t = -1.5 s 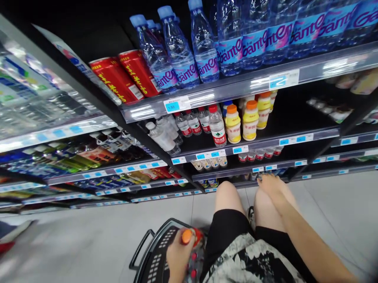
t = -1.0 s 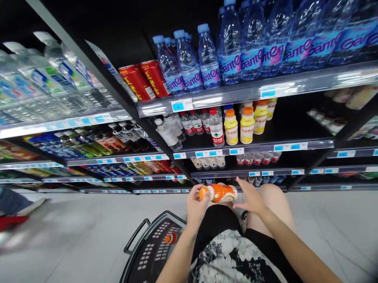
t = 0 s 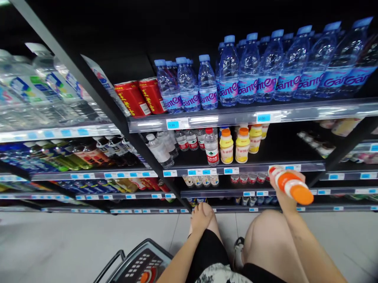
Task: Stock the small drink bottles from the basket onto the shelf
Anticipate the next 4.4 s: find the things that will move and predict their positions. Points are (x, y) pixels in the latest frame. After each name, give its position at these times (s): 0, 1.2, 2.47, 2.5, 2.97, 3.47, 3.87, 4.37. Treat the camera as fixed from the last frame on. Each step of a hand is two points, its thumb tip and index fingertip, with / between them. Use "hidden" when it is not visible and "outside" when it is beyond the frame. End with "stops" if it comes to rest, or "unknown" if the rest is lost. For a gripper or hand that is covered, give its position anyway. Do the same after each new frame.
orange drink bottle with white label: (289, 183) (256, 144) (257, 145) (257, 145) (257, 145) (257, 145) (257, 145) (256, 139)
left hand: (210, 212)/(202, 202) (202, 207)/(195, 201) stops
right hand: (269, 176)/(287, 169) (251, 154)/(259, 141) unknown

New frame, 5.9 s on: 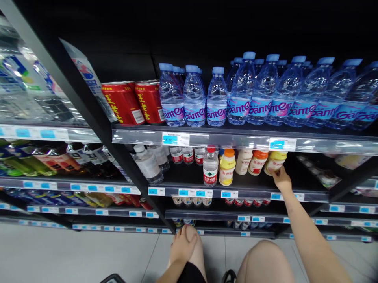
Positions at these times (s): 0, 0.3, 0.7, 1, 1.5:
yellow drink bottle with orange cap: (227, 167) (227, 167) (227, 167) (249, 170) (286, 170)
right hand: (269, 168)/(276, 165) (270, 169)/(286, 162) (222, 180)/(233, 171) (241, 181)/(252, 177) (277, 181)/(287, 176)

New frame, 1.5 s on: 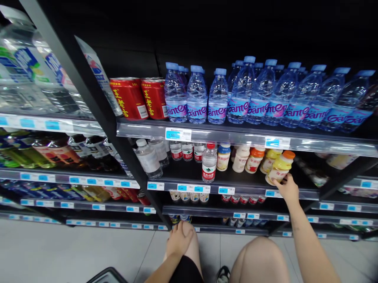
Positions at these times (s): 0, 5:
left hand: (189, 230)/(182, 221) outside
right hand: (272, 179)/(281, 174) (246, 243)/(249, 243)

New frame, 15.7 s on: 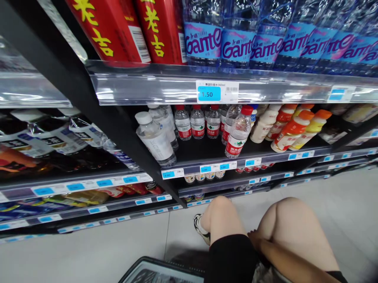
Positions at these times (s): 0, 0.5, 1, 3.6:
cream drink bottle with white cap: hidden hidden outside (284, 134)

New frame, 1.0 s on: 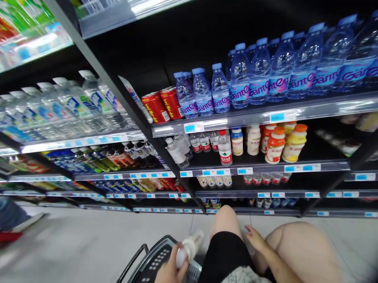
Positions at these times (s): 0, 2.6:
cream drink bottle with white cap: (190, 248) (261, 147)
left hand: (190, 256)/(191, 249) (270, 130)/(257, 129)

